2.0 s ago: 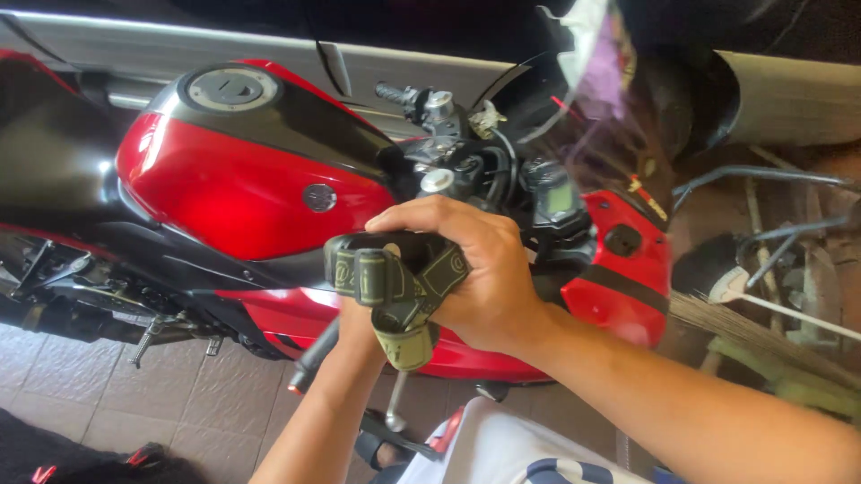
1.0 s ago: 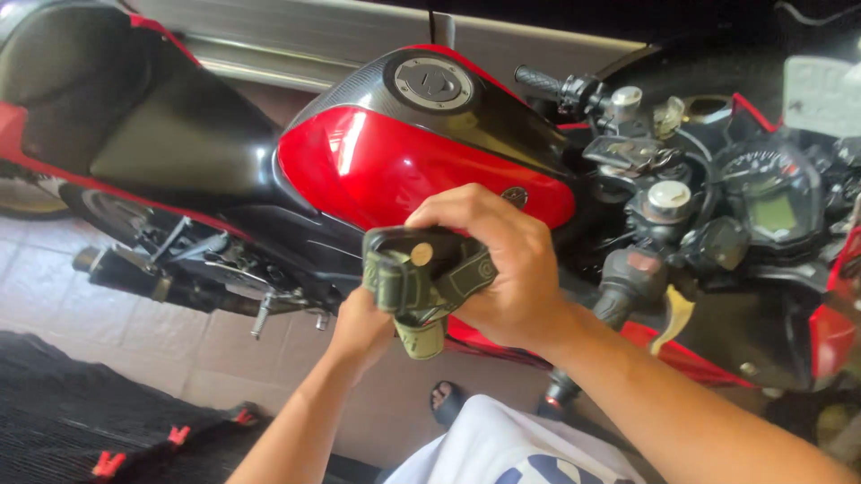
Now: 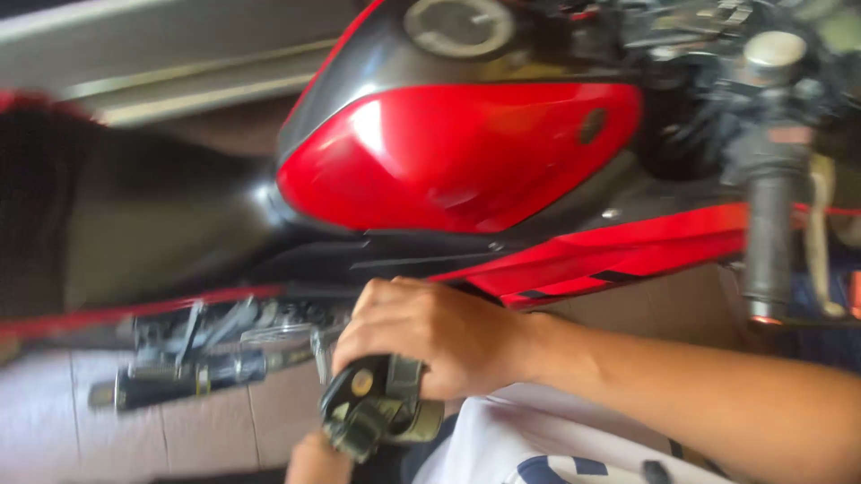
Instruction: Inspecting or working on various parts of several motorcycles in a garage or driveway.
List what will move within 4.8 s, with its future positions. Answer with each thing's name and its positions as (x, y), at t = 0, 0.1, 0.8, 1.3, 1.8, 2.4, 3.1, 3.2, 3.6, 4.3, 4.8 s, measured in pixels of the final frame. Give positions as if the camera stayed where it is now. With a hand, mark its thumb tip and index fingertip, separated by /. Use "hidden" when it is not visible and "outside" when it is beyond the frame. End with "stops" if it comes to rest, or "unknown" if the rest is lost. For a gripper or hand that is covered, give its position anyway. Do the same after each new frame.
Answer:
black headlamp with olive green strap: (377, 401) (339, 412) (265, 422) (260, 416) (269, 412) (329, 348) (297, 336) (280, 340) (150, 322) outside outside
left hand: (337, 464)/(333, 449) (318, 463)/(313, 450) (286, 449)/(287, 430) (288, 448)/(286, 432) (304, 455)/(296, 442) (326, 457)/(317, 446) (311, 460)/(302, 448) (299, 463)/(290, 450) (198, 423)/(194, 411) (80, 410)/(81, 402) (114, 402)/(113, 390)
right hand: (387, 391)/(347, 372) (354, 411)/(312, 390) (287, 418)/(238, 399) (297, 381)/(227, 390) (306, 384)/(219, 376) (340, 344)/(295, 319) (313, 340)/(261, 314) (294, 343)/(245, 317) (173, 330)/(118, 295) (5, 336)/outside outside

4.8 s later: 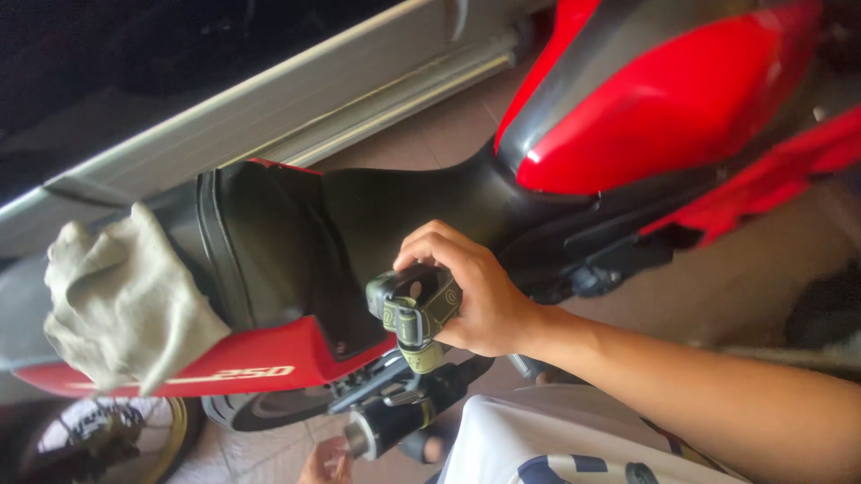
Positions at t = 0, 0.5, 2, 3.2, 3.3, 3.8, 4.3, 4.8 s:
black headlamp with olive green strap: (412, 300) (299, 394) outside outside outside outside outside outside
left hand: (347, 450)/(339, 439) (270, 464)/(263, 452) outside/(18, 475) outside outside outside outside outside
right hand: (406, 325)/(402, 272) (291, 409)/(293, 359) outside outside outside outside outside outside

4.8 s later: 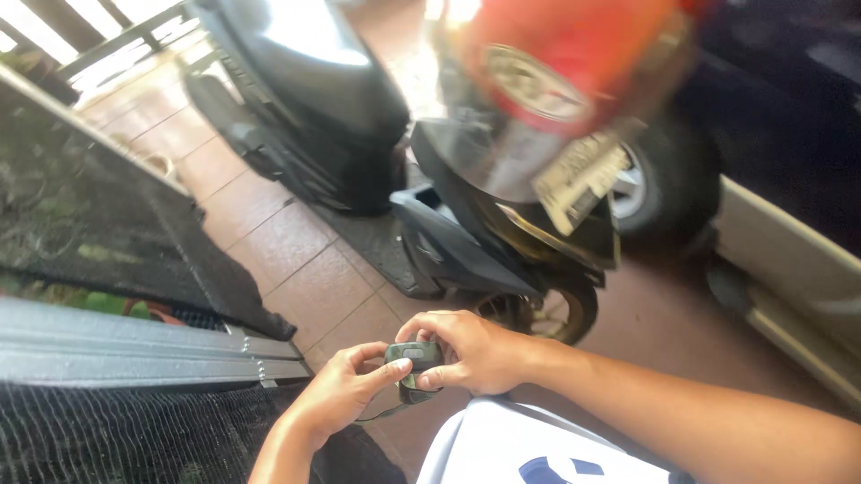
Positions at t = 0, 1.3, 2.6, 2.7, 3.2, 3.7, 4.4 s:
black headlamp with olive green strap: (413, 358) (210, 26) outside outside outside outside outside
left hand: (405, 364)/(401, 357) (209, 40)/(207, 55) outside outside outside outside outside
right hand: (422, 386)/(403, 343) (205, 23)/(221, 15) outside outside outside outside outside

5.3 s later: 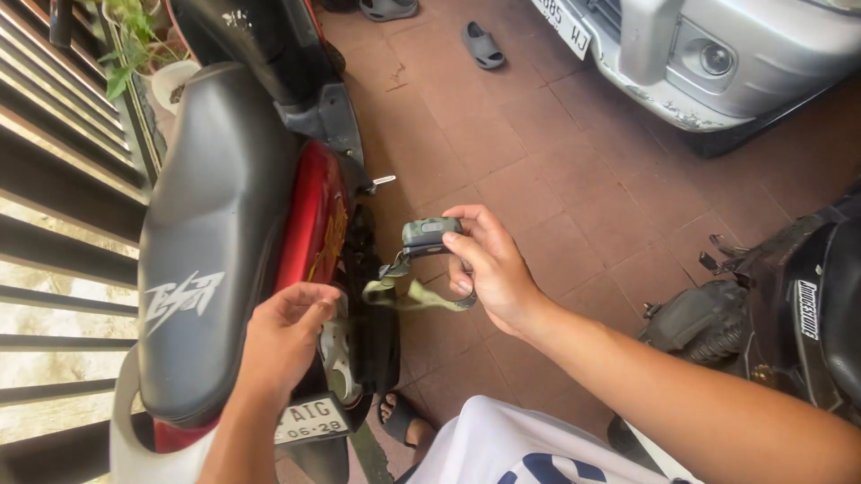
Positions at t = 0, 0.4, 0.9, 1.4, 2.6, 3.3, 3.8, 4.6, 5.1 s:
black headlamp with olive green strap: (430, 237) (324, 224) (292, 218) (315, 202) outside outside outside outside outside
left hand: (330, 301)/(335, 295) (218, 269)/(229, 260) (164, 265)/(181, 257) (209, 245)/(224, 235) outside outside outside outside outside
right hand: (450, 240)/(446, 221) (342, 224)/(342, 209) (309, 219)/(308, 204) (336, 198)/(332, 188) outside outside outside outside outside

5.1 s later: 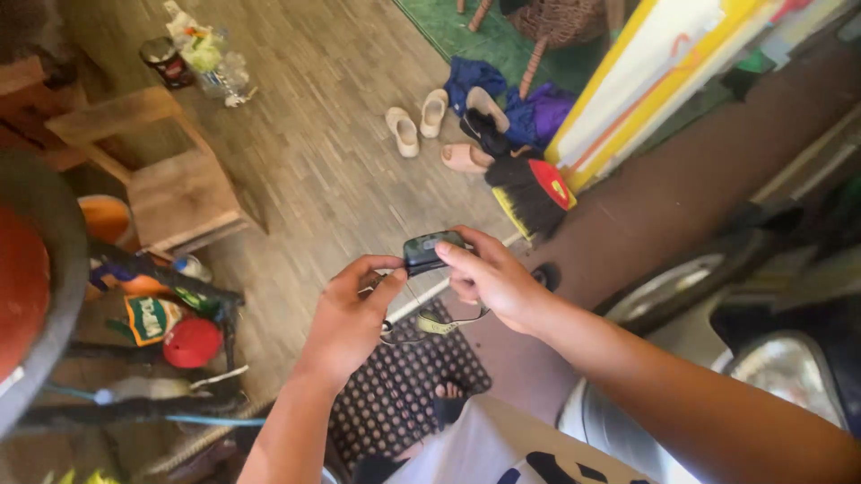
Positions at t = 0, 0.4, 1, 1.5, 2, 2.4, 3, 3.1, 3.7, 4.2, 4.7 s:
black headlamp with olive green strap: (433, 251) (378, 66) outside outside outside outside outside outside outside outside outside
left hand: (398, 279)/(397, 271) (345, 83)/(349, 95) outside outside outside outside outside outside outside outside outside
right hand: (438, 251)/(438, 258) (384, 54)/(384, 67) outside outside outside outside outside outside outside outside outside

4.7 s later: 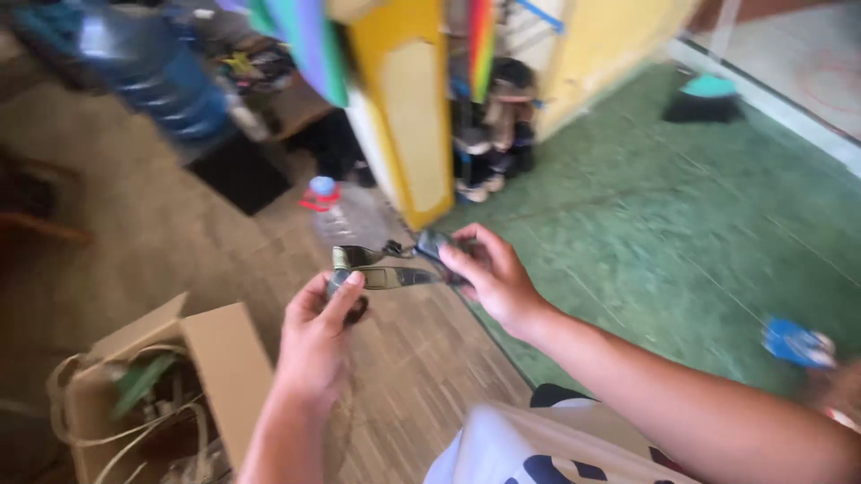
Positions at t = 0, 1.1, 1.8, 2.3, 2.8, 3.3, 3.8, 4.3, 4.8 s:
black headlamp with olive green strap: (437, 249) (16, 117) outside outside outside outside outside outside outside
left hand: (360, 284)/(359, 291) (70, 138)/(85, 147) outside outside outside outside outside outside outside
right hand: (446, 252)/(450, 249) (80, 160)/(75, 137) outside outside outside outside outside outside outside

